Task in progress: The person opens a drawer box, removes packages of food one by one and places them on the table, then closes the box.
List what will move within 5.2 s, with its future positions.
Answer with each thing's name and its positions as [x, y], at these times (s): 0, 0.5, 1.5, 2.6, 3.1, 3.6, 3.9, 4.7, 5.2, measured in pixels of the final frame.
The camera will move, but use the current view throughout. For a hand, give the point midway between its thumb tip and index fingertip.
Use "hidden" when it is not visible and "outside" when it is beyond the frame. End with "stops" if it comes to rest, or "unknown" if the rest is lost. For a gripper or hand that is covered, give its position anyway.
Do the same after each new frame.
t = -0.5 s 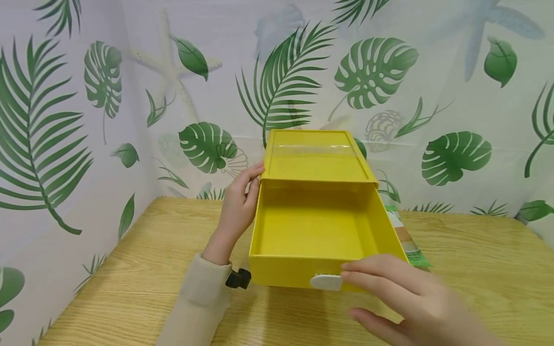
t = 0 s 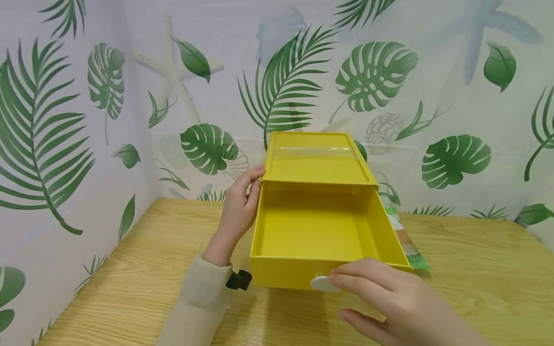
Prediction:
yellow drawer with white pull tab: [321, 241] [321, 240] [322, 230] [315, 216] [313, 212] [312, 206] [312, 203] stops

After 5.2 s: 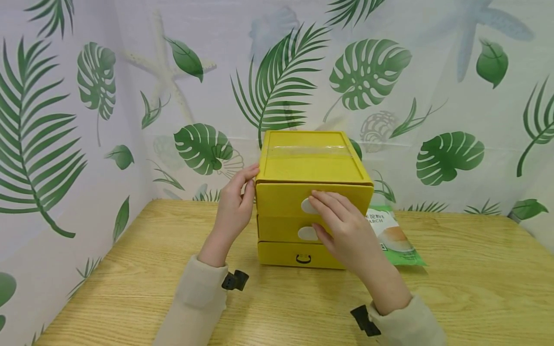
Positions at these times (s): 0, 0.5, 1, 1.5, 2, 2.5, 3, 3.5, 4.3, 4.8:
right hand: [317, 209] [317, 209] [317, 209] [318, 209] [316, 210] [312, 214] [308, 222] [308, 227] [307, 232] [307, 233]

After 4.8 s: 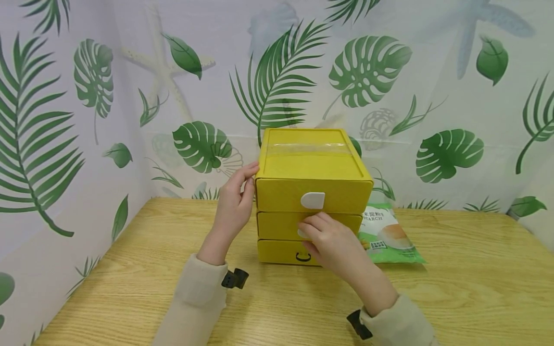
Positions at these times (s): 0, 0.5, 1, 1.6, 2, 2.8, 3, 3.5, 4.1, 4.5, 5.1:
yellow drawer with white pull tab: [299, 227] [298, 226] [299, 227] [298, 230] [298, 233] [303, 239] [305, 243] [306, 251] [309, 260] [310, 265] [310, 268]
right hand: [307, 231] [307, 232] [307, 231] [306, 233] [307, 235] [310, 248] [310, 251] [312, 262] [314, 277] [314, 288] [311, 297]

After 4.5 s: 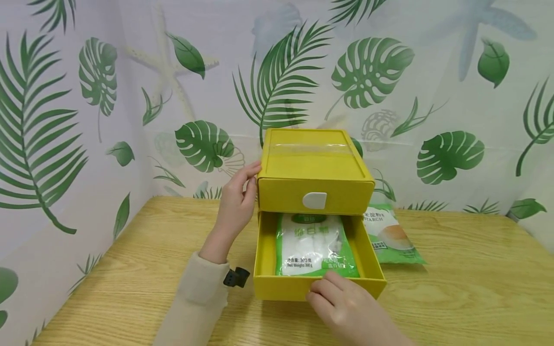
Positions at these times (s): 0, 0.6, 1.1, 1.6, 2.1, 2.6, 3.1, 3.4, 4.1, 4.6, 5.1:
yellow drawer with white pull tab: [313, 264] [314, 267] [313, 269] [313, 271] stops
right hand: [316, 287] [312, 295] [306, 313] [305, 321] [305, 321] [305, 321] [305, 328] [305, 330] [303, 320] [326, 277] [339, 256]

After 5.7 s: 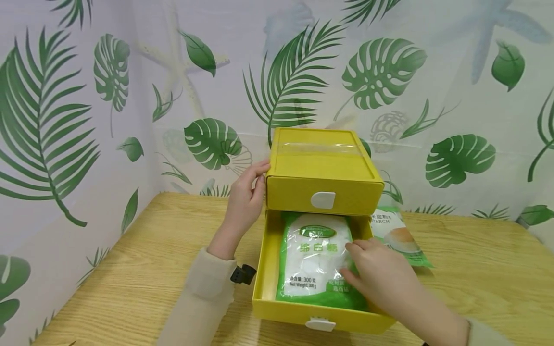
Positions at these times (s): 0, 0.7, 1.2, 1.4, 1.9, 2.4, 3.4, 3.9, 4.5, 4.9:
green and white sugar bag: [319, 260] [318, 259] [308, 260] [304, 260] stops
right hand: [347, 252] [344, 252] [335, 252] [333, 253] [335, 253] [338, 263] [334, 257] [330, 255] [326, 248] [327, 246]

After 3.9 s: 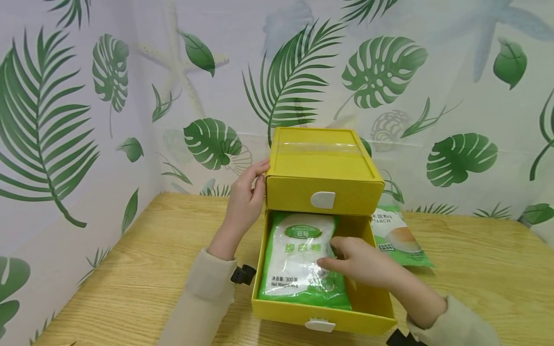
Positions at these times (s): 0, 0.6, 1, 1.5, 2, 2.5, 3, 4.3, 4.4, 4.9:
green and white sugar bag: [302, 259] [302, 260] [301, 259] [302, 258] [306, 257] [314, 261] [326, 264] [419, 255] [431, 256] [467, 248]
right hand: [331, 255] [326, 248] [327, 246] [330, 238] [332, 233] [338, 235] [351, 235] [441, 224] [453, 224] [492, 222]

